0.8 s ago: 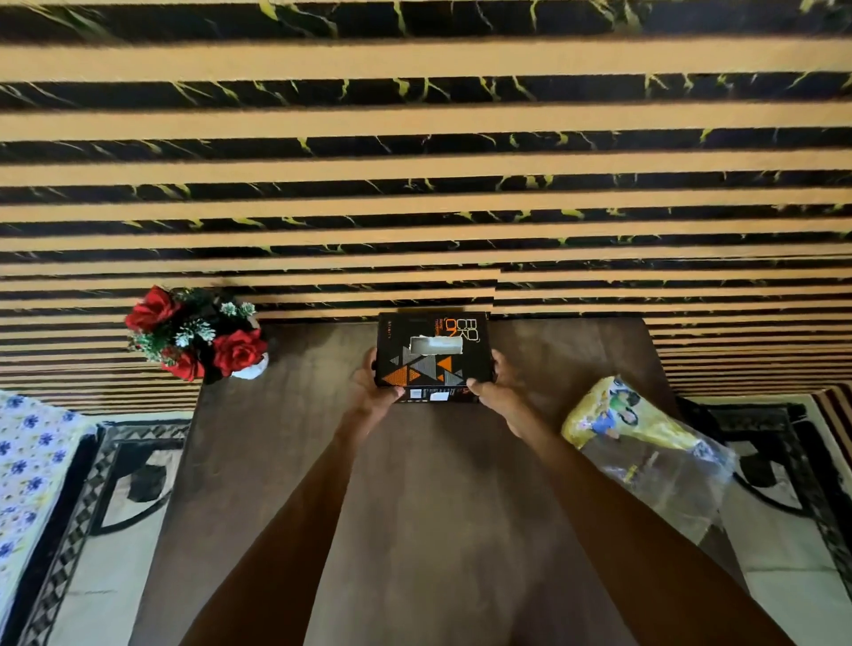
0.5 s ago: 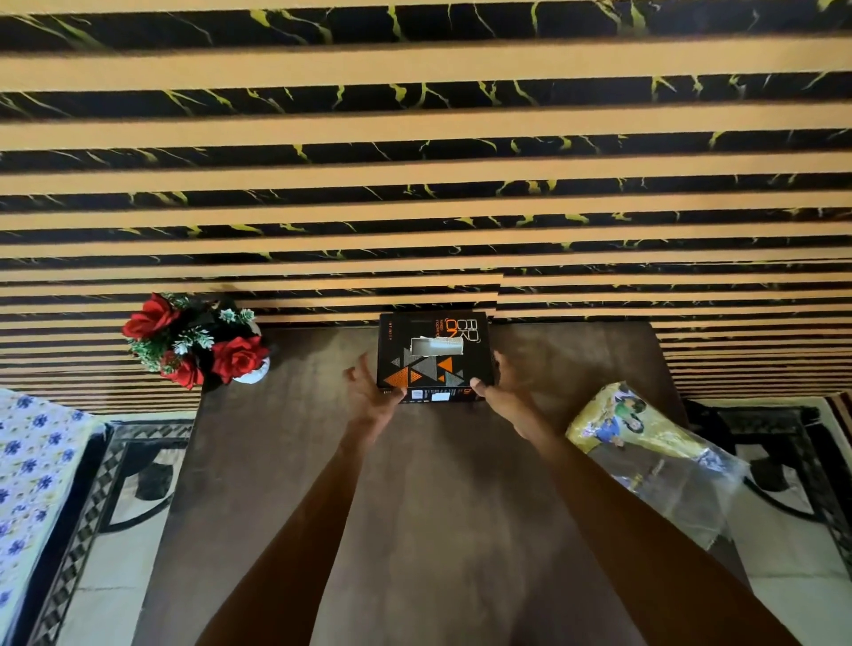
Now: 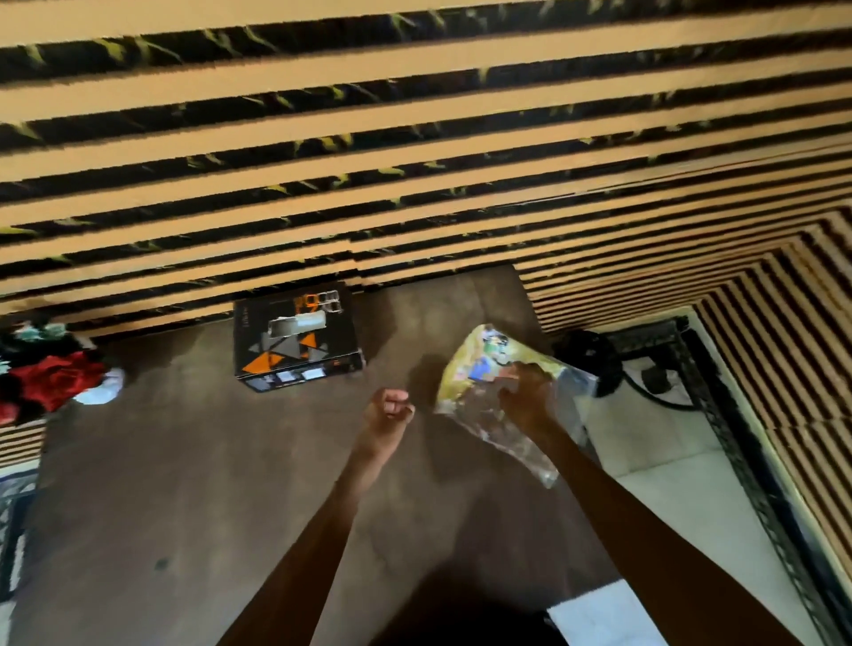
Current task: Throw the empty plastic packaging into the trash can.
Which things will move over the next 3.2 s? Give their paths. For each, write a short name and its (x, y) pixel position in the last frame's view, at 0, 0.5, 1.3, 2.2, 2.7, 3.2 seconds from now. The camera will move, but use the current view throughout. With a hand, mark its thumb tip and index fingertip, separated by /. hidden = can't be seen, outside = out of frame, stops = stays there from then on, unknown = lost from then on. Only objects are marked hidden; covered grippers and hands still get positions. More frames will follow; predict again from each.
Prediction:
clear and yellow plastic packaging: (503, 396) (541, 404) (591, 394) (718, 338) (602, 358) (604, 357)
left hand: (410, 413)/(403, 402) (504, 421)/(485, 392) (571, 389)/(562, 384) (706, 350)/(685, 338) (590, 359)/(589, 359) (591, 361)/(584, 354)
right hand: (498, 392)/(506, 380) (550, 393)/(534, 352) (591, 398)/(577, 392) (705, 355)/(709, 354) (599, 371)/(597, 369) (607, 364)/(604, 364)

